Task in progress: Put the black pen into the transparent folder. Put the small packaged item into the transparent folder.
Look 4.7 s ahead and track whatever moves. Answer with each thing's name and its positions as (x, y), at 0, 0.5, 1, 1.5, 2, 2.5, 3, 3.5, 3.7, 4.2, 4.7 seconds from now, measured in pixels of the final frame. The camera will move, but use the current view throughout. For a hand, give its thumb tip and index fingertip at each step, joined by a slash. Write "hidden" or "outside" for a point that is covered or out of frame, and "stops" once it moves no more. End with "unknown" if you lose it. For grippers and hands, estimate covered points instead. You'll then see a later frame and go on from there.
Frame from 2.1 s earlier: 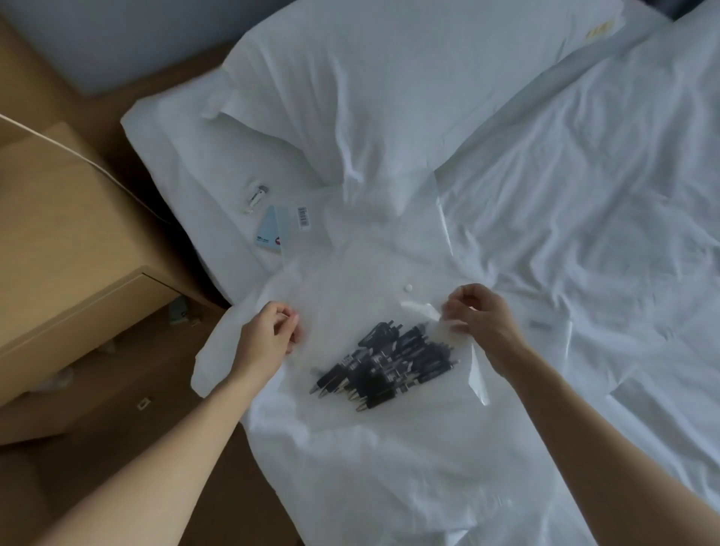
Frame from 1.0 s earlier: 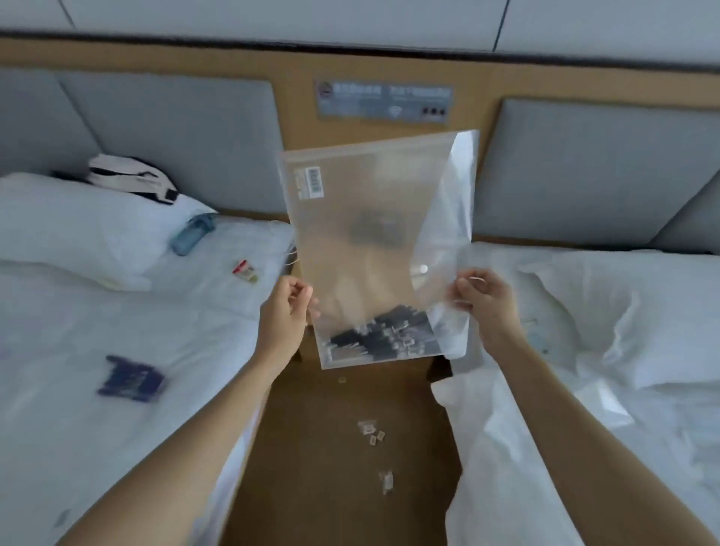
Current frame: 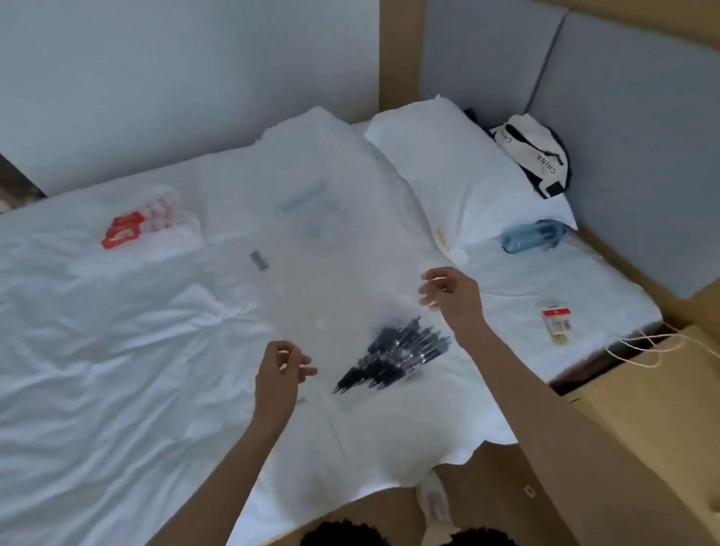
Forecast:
transparent folder with black pens: (343, 287) (368, 329) (355, 352) (356, 352) (351, 360) (351, 360) (351, 360) hidden hidden hidden hidden
left hand: (294, 350)/(298, 354) (372, 386)/(377, 387) (371, 398)/(378, 396) (373, 397)/(379, 399) (385, 390)/(400, 404) (431, 395)/(431, 385) outside/(544, 529) outside outside outside outside
right hand: (426, 293)/(423, 281) (400, 279)/(389, 279) (356, 299)/(345, 301) (357, 309)/(347, 294) (379, 310)/(369, 293) (462, 367)/(465, 343) outside outside outside outside outside

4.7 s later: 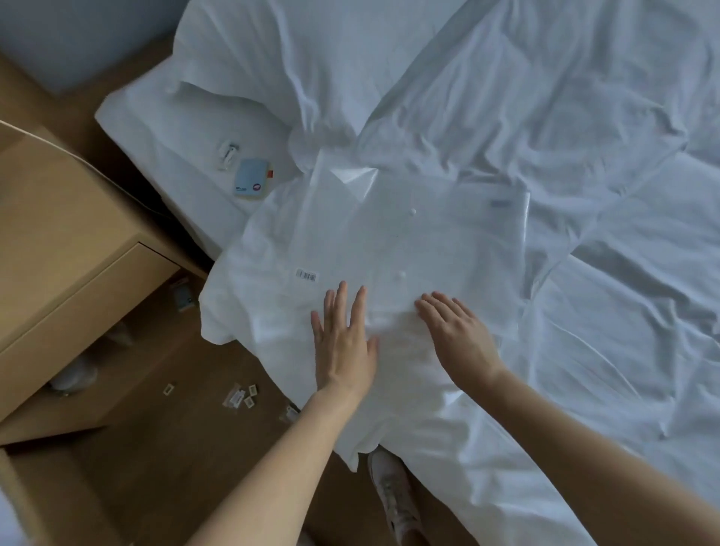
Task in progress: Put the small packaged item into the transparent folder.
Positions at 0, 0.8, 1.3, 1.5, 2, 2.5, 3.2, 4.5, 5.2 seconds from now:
transparent snap-button folder: (407, 245) (360, 274) (257, 353) (237, 384) (158, 496) (203, 509) (243, 482) (243, 475) (242, 474)
left hand: (372, 327)/(358, 278) (311, 326)/(323, 274) (183, 437)/(220, 362) (141, 470)/(187, 395) outside/(94, 504) outside/(143, 525) (194, 527)/(205, 495) (250, 490)/(230, 473) (251, 491)/(231, 472)
right hand: (438, 319)/(422, 304) (367, 357)/(376, 354) (300, 326)/(303, 294) (275, 336)/(272, 303) (173, 414)/(178, 415) (213, 452)/(210, 453) (250, 444)/(241, 446) (234, 457)/(238, 452) (236, 446)/(239, 448)

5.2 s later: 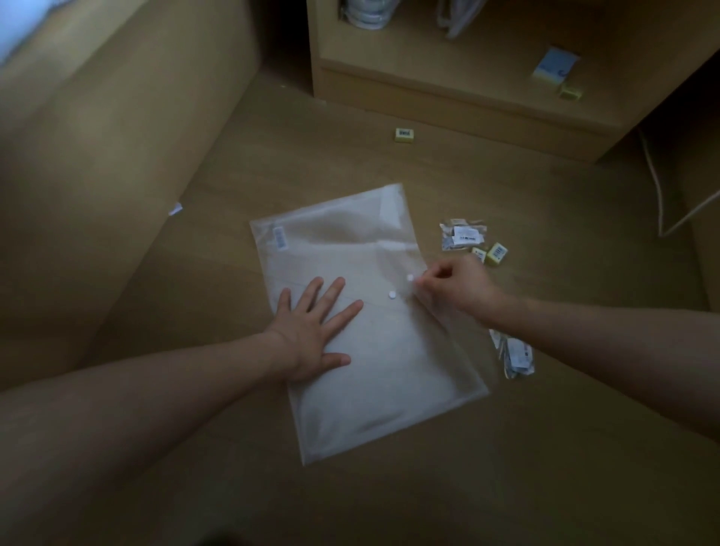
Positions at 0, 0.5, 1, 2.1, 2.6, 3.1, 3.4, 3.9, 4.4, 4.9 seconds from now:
transparent snap-button folder: (360, 321) (390, 330) (386, 330) (353, 323) (348, 323) (352, 314) (354, 307) (341, 299) (329, 296) (327, 297)
small clear packet with white label: (515, 355) (515, 355) (515, 355) (515, 355) (515, 351) (484, 274) (401, 330) (354, 341) stops
small yellow eraser: (478, 256) (478, 256) (478, 256) (478, 256) (478, 256) (478, 256) (478, 256) (478, 256) (478, 260) (455, 263)
left hand: (351, 354)/(361, 298) (383, 319)/(405, 276) (461, 317)/(438, 307) (378, 284)/(380, 269) (386, 275)/(382, 261) (383, 270)/(380, 255) (381, 267)/(380, 253) (373, 266)/(371, 249) (355, 267)/(353, 251) (353, 273)/(354, 254)
right hand: (414, 280)/(419, 285) (507, 280)/(497, 265) (508, 304)/(499, 282) (498, 300)/(493, 293) (507, 365)/(497, 316) (487, 266)/(489, 256) (408, 329)/(396, 321) (420, 318)/(419, 316) (483, 269)/(470, 243) (431, 265)/(448, 261)

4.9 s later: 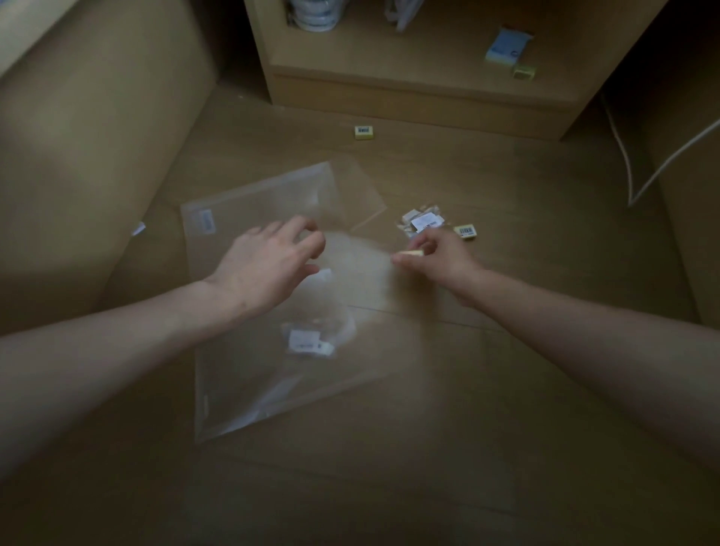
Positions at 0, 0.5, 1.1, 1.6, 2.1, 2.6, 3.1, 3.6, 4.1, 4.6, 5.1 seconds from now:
small yellow eraser: (412, 254) (343, 347) stops
small yellow eraser: (466, 232) (466, 232) (460, 233) (448, 258) (352, 352) (365, 354) stops
small clear packet with barcode label: (423, 221) (423, 221) (423, 221) (423, 221) (423, 221) (423, 221) (418, 225) (429, 244) (360, 276) (351, 317) (333, 316)
left hand: (309, 274)/(306, 255) (309, 274)/(307, 253) (315, 267)/(311, 250) (312, 272)/(312, 254) (308, 277)/(307, 256) (310, 276)/(310, 257) (312, 274)/(311, 255) (315, 267)/(313, 248) (313, 269)/(311, 251) (307, 269)/(304, 252) (305, 260)/(302, 242)
right hand: (390, 259)/(407, 253) (357, 350)/(350, 340) (462, 240)/(454, 219) (445, 267)/(451, 253) (360, 351)/(356, 336) (384, 336)/(369, 338) (433, 247)/(421, 215) (445, 243)/(434, 235) (371, 286)/(366, 274) (374, 296)/(364, 293) (376, 285)/(363, 272)

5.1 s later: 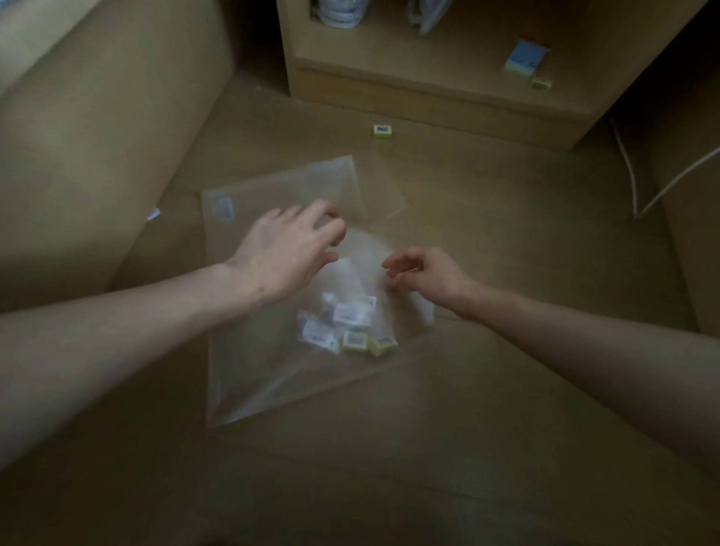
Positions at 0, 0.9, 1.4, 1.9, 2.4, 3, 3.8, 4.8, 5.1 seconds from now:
transparent snap-button folder: (302, 287) (306, 152) (313, 139) (319, 143) (342, 150) (354, 152) (343, 155) (381, 131) (404, 124)
small clear packet with white label: (321, 334) (329, 210) (323, 197) (321, 208) (332, 216) (344, 216) (344, 212) (382, 186) (402, 181)
small yellow eraser: (356, 340) (357, 213) (352, 191) (349, 203) (360, 220) (372, 217) (373, 211) (409, 187) (429, 179)
small yellow eraser: (382, 344) (377, 198) (376, 168) (377, 182) (390, 205) (402, 200) hidden (437, 167) (457, 162)
small clear packet with barcode label: (352, 311) (354, 185) (349, 164) (351, 175) (366, 192) (378, 188) (362, 176) (414, 156) (434, 150)
small yellow eraser: (382, 131) (382, 131) (382, 131) (387, 145) (436, 166) (440, 137) (370, 196) (421, 151) (443, 147)
left hand: (334, 253)/(331, 235) (338, 114)/(332, 103) (325, 100)/(313, 92) (325, 117)/(314, 109) (336, 136)/(337, 119) (360, 125)/(357, 117) (355, 112)/(348, 106) (408, 88)/(400, 79) (433, 81)/(425, 72)
right hand: (397, 282)/(384, 268) (447, 123)/(431, 113) (395, 127)/(384, 113) (386, 153)/(385, 140) (417, 179)/(430, 163) (440, 136)/(453, 126) (373, 190)/(375, 181) (520, 97)/(516, 74) (537, 85)/(543, 59)

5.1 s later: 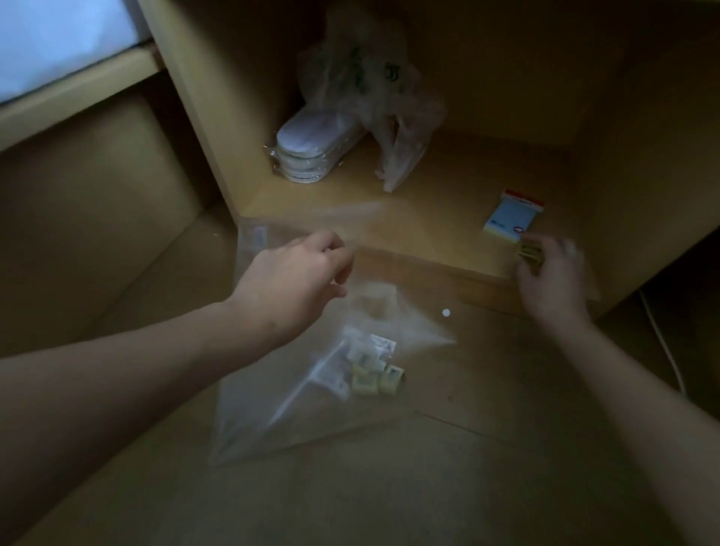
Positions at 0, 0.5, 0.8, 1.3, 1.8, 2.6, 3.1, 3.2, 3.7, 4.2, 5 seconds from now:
transparent snap-button folder: (312, 332) (327, 324) (327, 328) (327, 343) (306, 348) outside hidden hidden hidden hidden hidden
small clear packet with white label: (331, 379) (346, 375) (348, 377) (334, 390) (318, 391) hidden hidden hidden hidden hidden hidden
small yellow eraser: (366, 383) (379, 382) (382, 383) hidden hidden hidden hidden hidden hidden hidden hidden
small yellow eraser: (391, 378) (406, 378) (408, 378) (398, 387) (387, 398) hidden hidden hidden hidden hidden hidden
small clear packet with barcode label: (372, 347) (387, 346) (389, 347) (363, 353) (354, 359) hidden hidden hidden hidden hidden hidden
small yellow eraser: (367, 364) (381, 361) (384, 362) hidden hidden hidden hidden hidden hidden hidden hidden
small yellow eraser: (531, 254) (515, 258) (495, 263) (377, 391) (365, 375) (92, 32) hidden hidden hidden hidden hidden
left hand: (354, 279)/(346, 265) (369, 281)/(362, 268) (366, 280)/(358, 267) (361, 298)/(360, 284) (313, 317)/(304, 305) outside unknown
right hand: (521, 261)/(527, 230) (500, 271)/(523, 250) (483, 265)/(495, 255) (372, 404)/(375, 387) (394, 341)/(382, 337) (233, 122)/(223, 113) unknown

